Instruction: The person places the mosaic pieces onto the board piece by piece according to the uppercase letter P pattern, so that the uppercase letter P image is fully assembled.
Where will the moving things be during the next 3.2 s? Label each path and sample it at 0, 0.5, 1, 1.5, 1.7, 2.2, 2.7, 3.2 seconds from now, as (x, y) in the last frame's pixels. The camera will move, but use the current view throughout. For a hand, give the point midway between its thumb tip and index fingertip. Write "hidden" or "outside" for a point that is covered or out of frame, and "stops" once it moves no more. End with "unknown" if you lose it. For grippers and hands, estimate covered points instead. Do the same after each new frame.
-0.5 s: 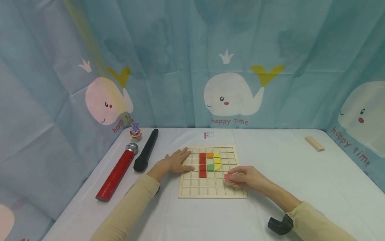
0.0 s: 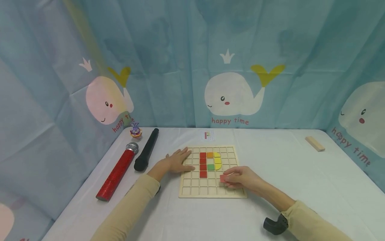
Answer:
red square mosaic tile: (223, 179) (217, 180) (212, 181) (208, 181) (206, 181) stops
right hand: (220, 178) (214, 179) (208, 180) (203, 180) stops

